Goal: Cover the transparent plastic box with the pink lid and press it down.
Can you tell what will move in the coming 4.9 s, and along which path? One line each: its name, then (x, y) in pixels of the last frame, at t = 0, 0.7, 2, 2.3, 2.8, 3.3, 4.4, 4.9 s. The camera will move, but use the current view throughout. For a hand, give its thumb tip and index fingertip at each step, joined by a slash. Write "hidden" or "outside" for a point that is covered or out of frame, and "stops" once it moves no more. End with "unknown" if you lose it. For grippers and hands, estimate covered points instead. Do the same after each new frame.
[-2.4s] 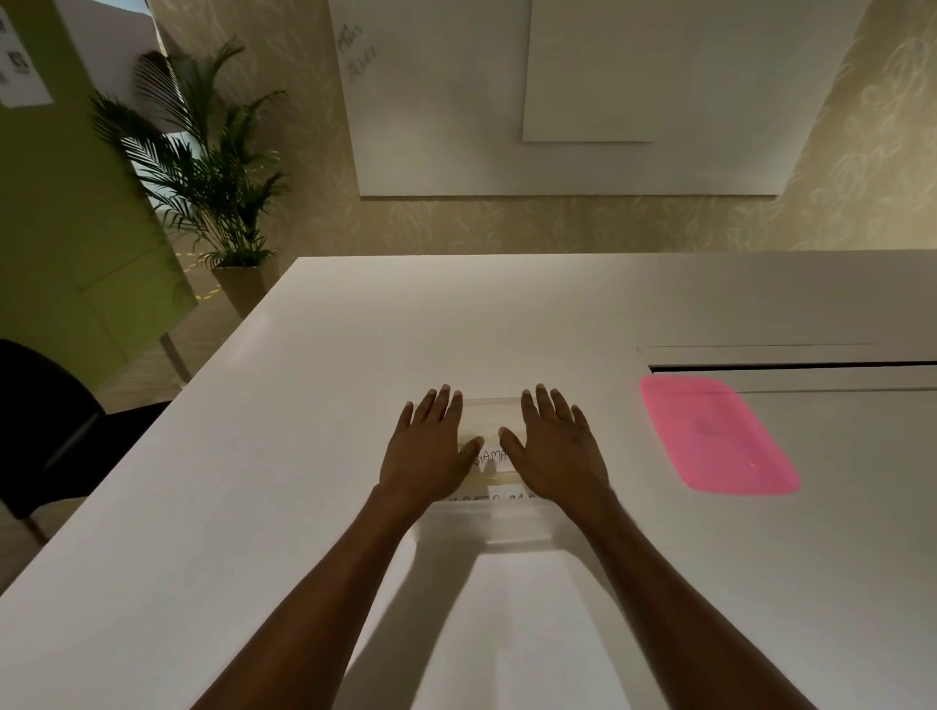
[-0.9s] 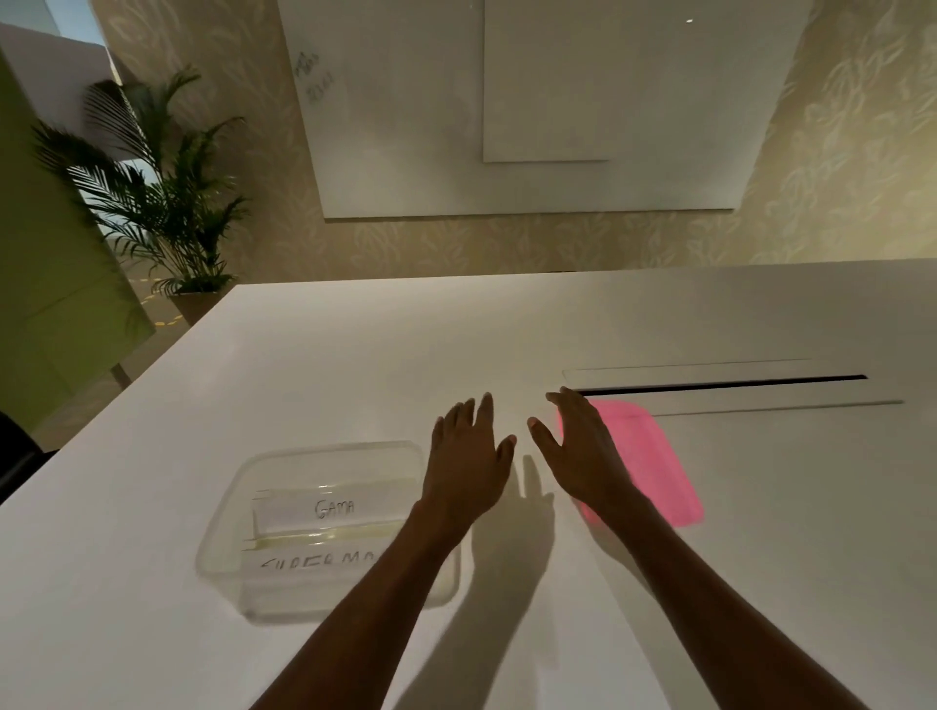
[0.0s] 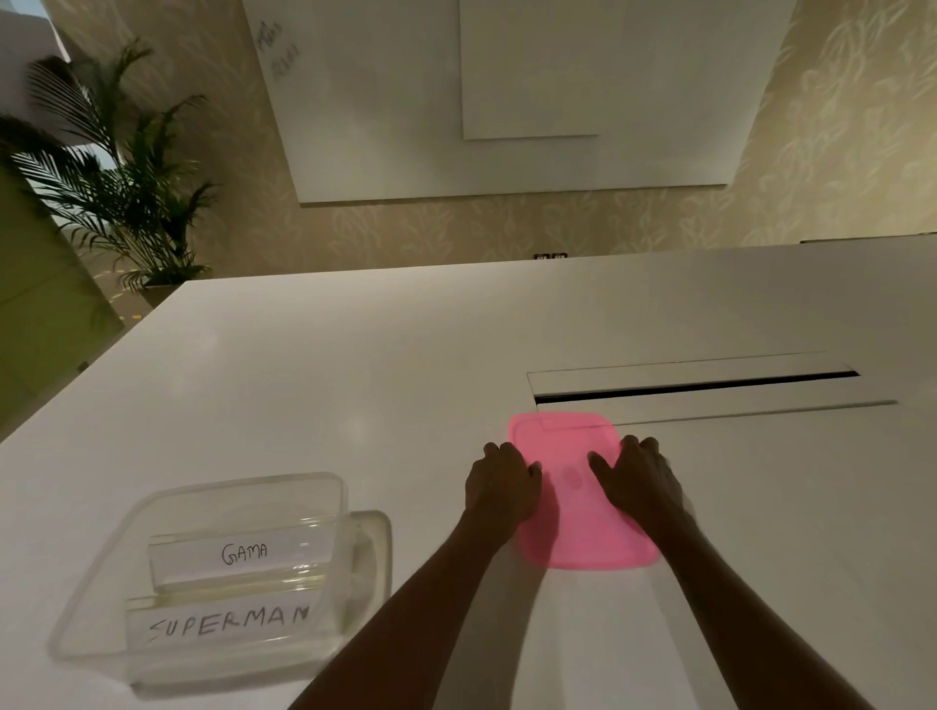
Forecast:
pink plastic lid: (575, 487) (520, 482) (162, 535) (210, 519) (249, 527) (253, 531) (255, 550) (274, 548)
left hand: (533, 462)/(506, 463) (447, 437)/(427, 447) (110, 495)/(131, 495) (102, 488)/(126, 471) (128, 488)/(149, 485) (137, 493)/(152, 493) (129, 508)/(146, 503) (226, 502)/(235, 476)
right hand: (594, 454)/(626, 456) (559, 450)/(558, 412) (44, 590)/(94, 536) (280, 450)/(307, 428) (340, 463)/(335, 452) (346, 472)/(336, 460) (335, 475)/(327, 478) (335, 468)/(350, 495)

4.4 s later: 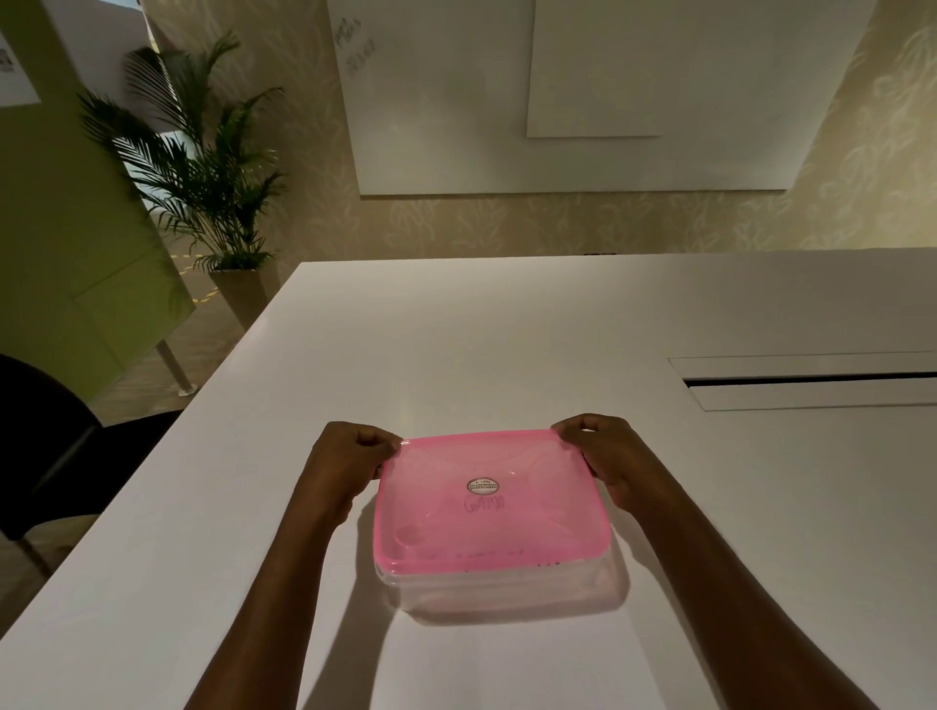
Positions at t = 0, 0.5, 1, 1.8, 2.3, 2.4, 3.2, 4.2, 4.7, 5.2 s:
left hand: (387, 451)/(401, 448) (478, 450)/(463, 430) (477, 452)/(462, 437) (479, 455)/(465, 436) (477, 454)/(464, 432) (474, 451)/(463, 430) (392, 478)/(367, 490) (368, 498)/(362, 492) (375, 510)/(368, 510) (431, 455)/(417, 437)
right hand: (560, 434)/(552, 436) (564, 426)/(573, 453) (586, 466)/(601, 501) (590, 483)/(601, 516) (520, 477)/(529, 433) (499, 478)/(509, 432) (464, 478)/(470, 434) (464, 482)/(471, 434) (462, 479)/(469, 435) (507, 451)/(510, 431)

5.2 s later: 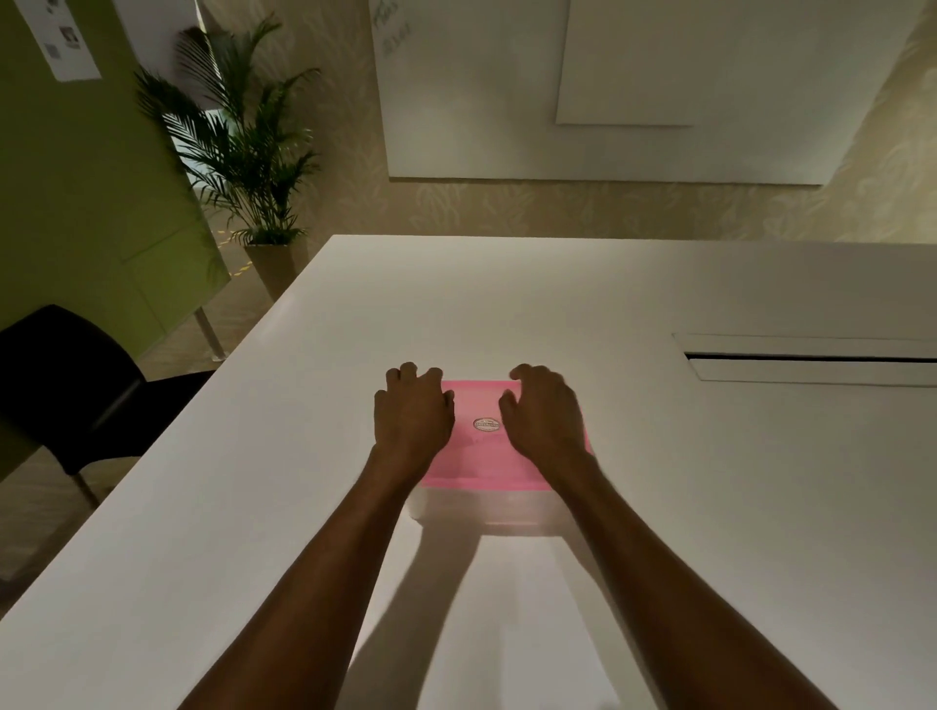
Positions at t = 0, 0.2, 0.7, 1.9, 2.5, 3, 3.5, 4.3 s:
pink plastic lid: (489, 433) (492, 434) (492, 445) (492, 440) (491, 451) stops
transparent plastic box: (490, 485) (490, 485) (490, 485) (494, 491) (492, 504) (492, 503) (493, 501) hidden
left hand: (445, 391)/(433, 378) (445, 378)/(425, 395) (450, 356)/(426, 375) (424, 379)/(403, 399) (395, 413)/(384, 443) (397, 414)/(397, 455) (386, 414)/(384, 437) (488, 439)/(492, 400)
right hand: (510, 391)/(515, 377) (541, 378)/(551, 388) (528, 352)/(549, 375) (568, 377)/(587, 403) (589, 412)/(599, 457) (588, 419)/(590, 458) (597, 416)/(606, 443) (516, 457)/(521, 425)

